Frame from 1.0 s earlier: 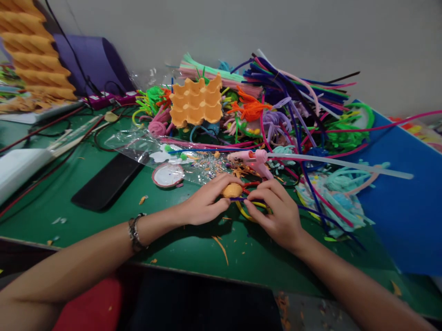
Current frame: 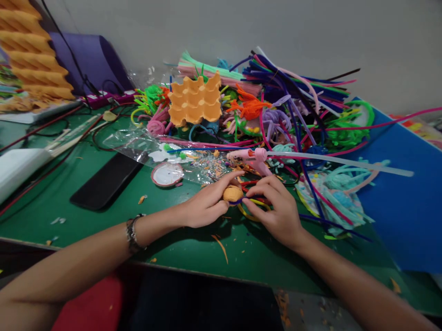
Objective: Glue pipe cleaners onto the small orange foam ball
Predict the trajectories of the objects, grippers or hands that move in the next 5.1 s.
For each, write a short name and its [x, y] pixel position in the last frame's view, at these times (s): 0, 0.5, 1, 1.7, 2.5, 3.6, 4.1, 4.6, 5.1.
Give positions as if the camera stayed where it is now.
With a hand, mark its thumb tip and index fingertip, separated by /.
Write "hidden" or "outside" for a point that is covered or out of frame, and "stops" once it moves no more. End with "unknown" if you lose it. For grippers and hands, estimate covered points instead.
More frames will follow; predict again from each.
left hand: [224, 204]/[246, 174] [226, 207]/[249, 174] [228, 208]/[250, 174] [225, 208]/[248, 169] [228, 214]/[248, 169] [227, 178]/[231, 182] [224, 177]/[225, 180] [221, 174]/[225, 181] [220, 171]/[227, 177]
right hand: [244, 196]/[247, 198] [241, 199]/[245, 199] [241, 199]/[245, 200] [240, 201]/[244, 202] [239, 210]/[241, 192] [241, 202]/[240, 188] stops

